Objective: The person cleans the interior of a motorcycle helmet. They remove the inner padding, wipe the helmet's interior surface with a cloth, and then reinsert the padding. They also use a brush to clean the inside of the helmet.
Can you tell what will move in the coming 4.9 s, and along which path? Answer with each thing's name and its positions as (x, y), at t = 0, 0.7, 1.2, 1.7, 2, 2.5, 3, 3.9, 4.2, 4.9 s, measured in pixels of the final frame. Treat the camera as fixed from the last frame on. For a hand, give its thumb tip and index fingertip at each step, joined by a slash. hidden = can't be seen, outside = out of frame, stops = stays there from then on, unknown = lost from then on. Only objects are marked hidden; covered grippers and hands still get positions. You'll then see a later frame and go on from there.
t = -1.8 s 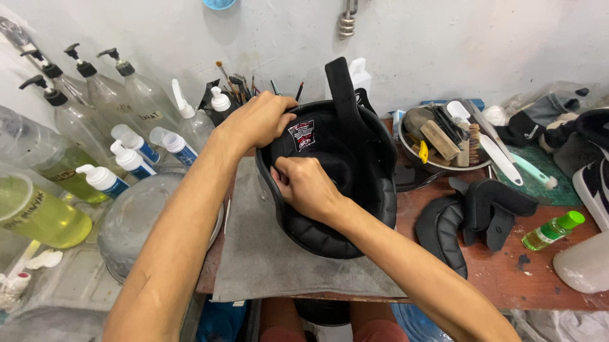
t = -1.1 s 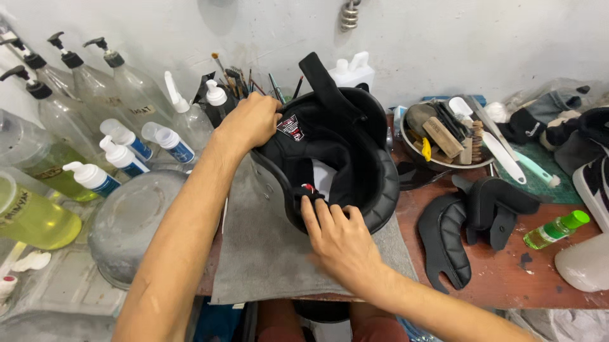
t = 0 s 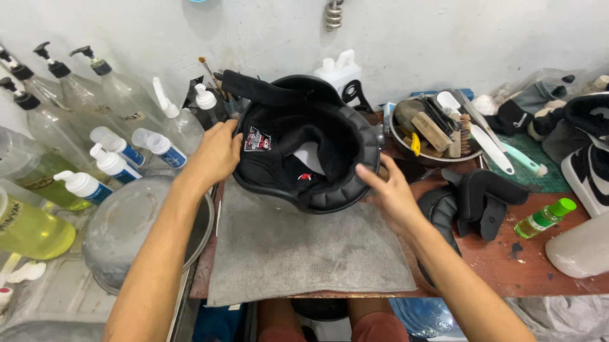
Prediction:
grey motorcycle helmet with black lining: (306, 147) (311, 157) (315, 156) (317, 155) (312, 162) (316, 168) (317, 164) (315, 165) (316, 167) (326, 168)
black quilted curved helmet pad: (438, 217) (438, 217) (438, 217) (438, 217) (438, 217) (438, 217) (438, 217) (454, 217) (497, 201) (269, 101)
left hand: (241, 134)/(238, 124) (243, 148)/(241, 134) (258, 145)/(252, 128) (255, 142)/(250, 129) (259, 143)/(249, 115) (272, 136)/(265, 103) (282, 127)/(280, 96) (280, 126)/(283, 92) (283, 127)/(287, 91) (287, 133)/(271, 78)
right hand: (354, 166)/(363, 151) (372, 134)/(371, 141) (371, 146)/(371, 134) (380, 148)/(380, 141) (367, 187)/(387, 149) (349, 160)/(345, 157) (389, 207)/(377, 193) (428, 239)/(428, 219) (509, 211)/(519, 196) (308, 81)/(292, 76)

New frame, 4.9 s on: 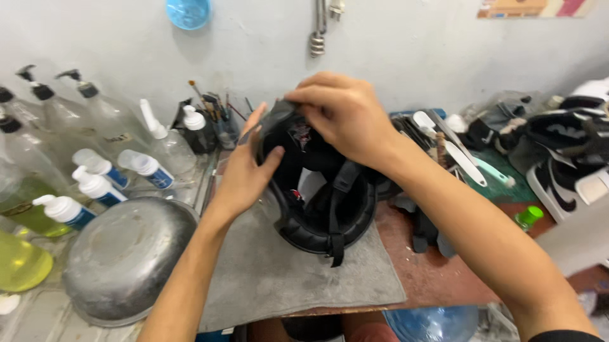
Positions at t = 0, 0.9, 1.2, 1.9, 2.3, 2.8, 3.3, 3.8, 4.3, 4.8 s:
grey motorcycle helmet with black lining: (319, 182) (318, 184) (319, 182) (329, 189) (309, 189) (284, 189) (270, 195) (268, 196) (265, 197) (274, 195)
black quilted curved helmet pad: (276, 122) (275, 126) (277, 124) (274, 142) (268, 134) (278, 150) (278, 178) (278, 179) (279, 177) (295, 170)
left hand: (281, 151)/(266, 100) (286, 152)/(278, 116) (288, 157)/(268, 129) (283, 183)/(273, 127) (260, 162)/(274, 103) (255, 195)/(255, 151) (241, 220)/(227, 193) (239, 223)/(222, 200) (253, 225)/(240, 185) (260, 175)/(269, 152)
right hand: (302, 102)/(289, 98) (303, 97)/(301, 105) (302, 95)/(299, 103) (295, 120)/(287, 116) (306, 122)/(298, 112) (290, 161)/(281, 127) (325, 173)/(315, 148) (331, 212)/(321, 167) (337, 186)/(327, 186) (334, 193)/(320, 156)

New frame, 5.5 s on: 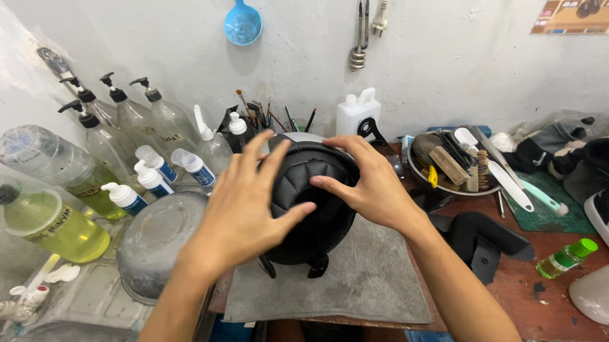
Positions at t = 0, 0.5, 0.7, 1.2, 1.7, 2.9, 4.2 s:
grey motorcycle helmet with black lining: (303, 199) (294, 200) (293, 202) (290, 203) (291, 203) (309, 215) (319, 224)
black quilted curved helmet pad: (304, 169) (289, 175) (288, 174) (284, 173) (288, 172) (301, 149) (379, 208)
left hand: (311, 208)/(286, 141) (279, 186)/(270, 145) (280, 185)/(271, 150) (280, 184)/(266, 150) (270, 178)/(259, 152) (250, 190)/(247, 161) (288, 165)/(290, 159)
right hand: (316, 180)/(324, 144) (298, 186)/(311, 147) (296, 181)/(308, 152) (293, 171)/(309, 153) (297, 165)/(299, 139) (339, 182)/(352, 149) (329, 161)/(338, 156)

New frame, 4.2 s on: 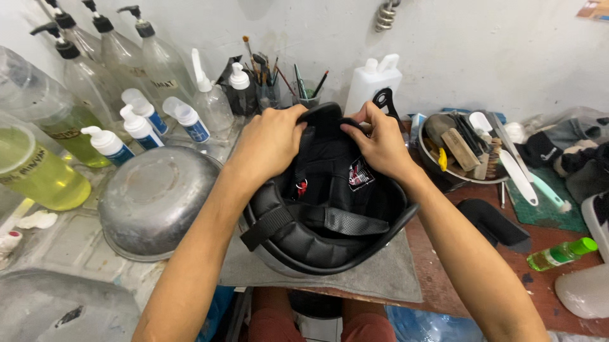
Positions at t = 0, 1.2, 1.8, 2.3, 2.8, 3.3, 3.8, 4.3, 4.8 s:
grey motorcycle helmet with black lining: (325, 195) (346, 219) (356, 224) (360, 226) (362, 222) (359, 224) (365, 236) (365, 229) (373, 226)
black quilted curved helmet pad: (390, 185) (409, 205) (415, 209) (413, 208) (418, 207) (414, 208) (413, 211) (420, 197) (423, 199)
left hand: (301, 127)/(304, 121) (308, 149)/(322, 138) (321, 152)/(337, 145) (333, 149)/(345, 147) (329, 151)/(341, 148) (319, 150)/(331, 145) (329, 165)/(336, 148) (343, 187)/(346, 154) (350, 174)/(355, 145)
right hand: (344, 128)/(354, 125) (363, 133)/(381, 137) (382, 157)/(395, 165) (398, 175)/(406, 193) (372, 142)/(382, 144) (368, 146)/(377, 143) (408, 202)/(422, 216) (414, 188)/(435, 199) (413, 189)/(438, 198)

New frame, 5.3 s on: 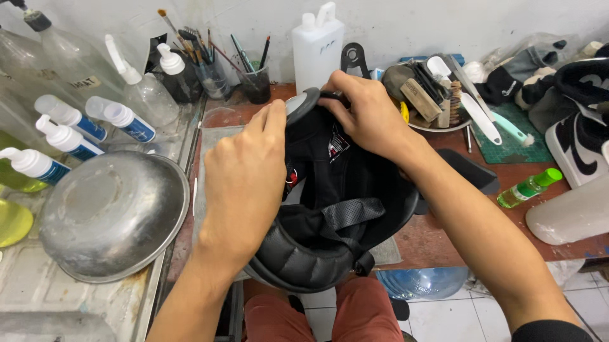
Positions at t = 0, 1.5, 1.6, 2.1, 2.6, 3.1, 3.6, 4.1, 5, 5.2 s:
black quilted curved helmet pad: (383, 161) (381, 166) (381, 165) (379, 162) (376, 160) (376, 153) (372, 154) (375, 150) (374, 152) (377, 156)
left hand: (263, 135)/(275, 123) (272, 130)/(283, 116) (270, 130)/(281, 122) (271, 128)/(279, 125) (284, 131)/(287, 116) (294, 128)/(292, 110) (271, 125)/(279, 127) (263, 119)/(276, 115) (266, 119)/(278, 113) (269, 112)/(282, 96)
right hand: (322, 100)/(333, 99) (325, 100)/(335, 101) (324, 98)/(332, 98) (319, 102)/(328, 97) (374, 166)/(390, 153) (372, 148)/(380, 144) (367, 147)/(385, 146) (324, 102)/(340, 101) (324, 100)/(339, 102) (326, 103)/(332, 99)

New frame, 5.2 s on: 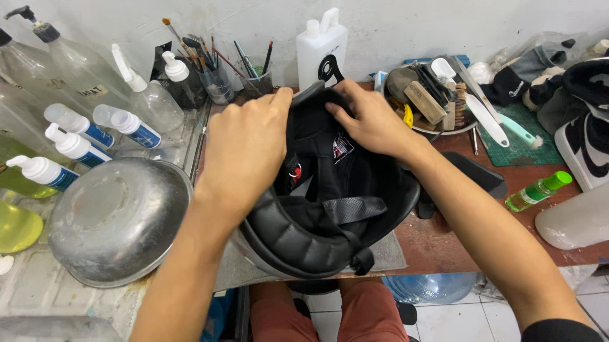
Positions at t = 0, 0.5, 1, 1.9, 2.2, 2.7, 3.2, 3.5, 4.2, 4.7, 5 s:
grey motorcycle helmet with black lining: (325, 185) (274, 165) (284, 159) (290, 156) (292, 141) (290, 137) (288, 137) (280, 138) (283, 137) (284, 139) (295, 142)
left hand: (271, 117)/(284, 100) (254, 103)/(300, 85) (269, 130)/(305, 99) (341, 130)/(345, 67) (238, 106)/(226, 65) (242, 101)/(229, 61) (240, 83)/(231, 74) (231, 88)/(225, 78) (232, 87)/(227, 79) (238, 88)/(232, 78) (246, 83)/(244, 88)
right hand: (329, 107)/(334, 103) (331, 151)/(343, 125) (332, 166)/(350, 128) (360, 140)/(368, 125) (359, 147)/(382, 118) (320, 211)/(323, 199) (320, 198)/(319, 157) (339, 192)/(351, 138) (351, 181)/(355, 168) (359, 188)/(363, 159) (373, 191)/(373, 160)

